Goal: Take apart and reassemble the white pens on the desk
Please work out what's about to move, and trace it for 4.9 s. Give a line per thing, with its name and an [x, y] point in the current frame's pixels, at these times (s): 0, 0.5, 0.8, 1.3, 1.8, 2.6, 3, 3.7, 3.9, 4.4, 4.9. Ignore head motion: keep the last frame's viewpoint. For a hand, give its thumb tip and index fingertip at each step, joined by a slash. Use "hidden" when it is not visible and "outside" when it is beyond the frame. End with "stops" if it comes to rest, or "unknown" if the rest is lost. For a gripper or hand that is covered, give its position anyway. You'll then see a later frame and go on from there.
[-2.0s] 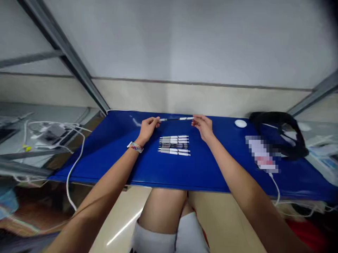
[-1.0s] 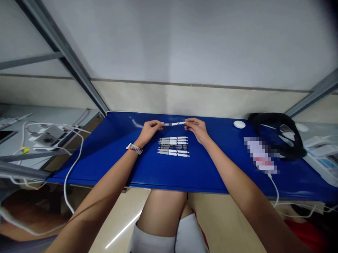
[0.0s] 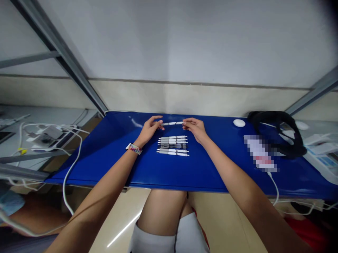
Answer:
left hand: [164, 123]/[163, 117] [166, 126]/[167, 119] [166, 127]/[165, 124] stops
right hand: [183, 122]/[184, 121] [183, 122]/[184, 121] [183, 122]/[184, 121] [185, 122]/[184, 119] [188, 119]/[182, 118] [189, 115]/[186, 116] stops

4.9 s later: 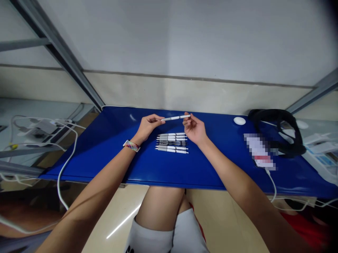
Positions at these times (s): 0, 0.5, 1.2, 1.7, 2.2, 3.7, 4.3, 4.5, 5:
white pen with grey grip: [176, 117] [176, 119] [177, 117] [176, 118] [176, 119] [178, 118] [177, 118] [177, 118] [174, 124]
right hand: [189, 114]/[187, 113] [190, 113]/[188, 115] [190, 112]/[187, 112] [191, 111]/[187, 113] [191, 111]/[189, 114] [195, 108]/[188, 113] [191, 112]/[188, 112] [190, 113]/[189, 112] [183, 123]/[183, 122]

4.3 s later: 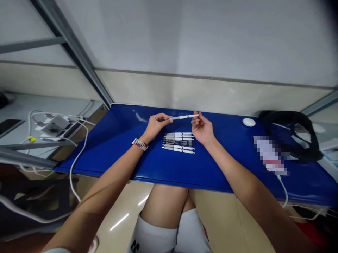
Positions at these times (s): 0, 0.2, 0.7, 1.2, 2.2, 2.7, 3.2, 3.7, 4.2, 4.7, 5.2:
white pen with grey grip: [184, 117] [184, 117] [181, 123] [180, 131] stops
white pen with grey grip: [178, 150] [178, 150] [178, 150] [178, 150] [178, 150] [178, 150] [177, 151] [177, 156] [174, 153] [180, 130] [179, 122]
left hand: [174, 121]/[172, 118] [173, 121]/[172, 119] [173, 124]/[172, 125] [172, 129]/[172, 132] [170, 129]/[171, 133] [169, 129]/[171, 132] [172, 126]/[172, 129] [172, 126]/[172, 130] [169, 121]/[172, 125] [166, 115]/[171, 122] [174, 123]/[171, 122]
right hand: [198, 111]/[196, 111] [198, 112]/[196, 111] [190, 122]/[189, 122] [188, 129]/[187, 130] [188, 131]/[188, 134] [189, 131]/[188, 133] [174, 148]/[176, 150] [174, 157]/[179, 154] [173, 153]/[177, 154] [180, 130]/[178, 130] [188, 121]/[188, 120]

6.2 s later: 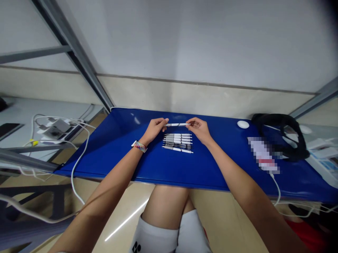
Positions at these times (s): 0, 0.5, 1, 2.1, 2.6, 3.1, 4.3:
white pen with grey grip: [177, 124] [177, 123] [177, 123] [179, 119] [179, 118] [180, 117] [176, 123]
left hand: [169, 120]/[165, 128] [170, 122]/[168, 121] [168, 119]/[168, 124] [165, 120]/[165, 117] [164, 120]/[164, 117] [163, 120]/[163, 117] [170, 123]/[169, 123]
right hand: [185, 125]/[187, 124] [186, 124]/[188, 123] [187, 124]/[188, 122] [195, 119]/[195, 117] [197, 119]/[197, 117] [198, 118]/[199, 116] [188, 122]/[187, 121]

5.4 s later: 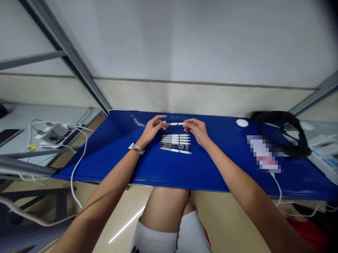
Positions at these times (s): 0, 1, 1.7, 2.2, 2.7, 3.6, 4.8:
left hand: [167, 123]/[168, 117] [169, 126]/[167, 125] [168, 124]/[167, 121] [170, 125]/[167, 123] stops
right hand: [185, 124]/[185, 122] [186, 122]/[185, 122] [191, 118]/[185, 117] [191, 117]/[188, 117] [193, 116]/[189, 116] [193, 119]/[191, 116] [193, 116]/[191, 116]

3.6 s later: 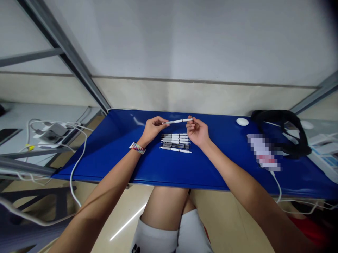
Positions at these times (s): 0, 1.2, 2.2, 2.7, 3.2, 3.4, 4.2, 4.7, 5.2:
white pen with grey grip: [178, 121] [180, 121] [180, 122] [181, 122] [180, 121] [181, 121] [176, 126] [176, 130] [177, 132]
left hand: [170, 125]/[168, 123] [171, 125]/[168, 123] [171, 125]/[168, 124] [171, 126]/[168, 124] [171, 126]/[169, 125] [171, 126]/[169, 125] [169, 126]/[169, 126] [170, 130]/[171, 131] [169, 132]/[170, 133]
right hand: [192, 118]/[191, 115] [192, 115]/[191, 115] [192, 114]/[191, 117] [195, 112]/[191, 117] [194, 113]/[191, 116] [194, 113]/[190, 117] [185, 123]/[185, 126] [184, 129]/[183, 129] [185, 130]/[183, 132]

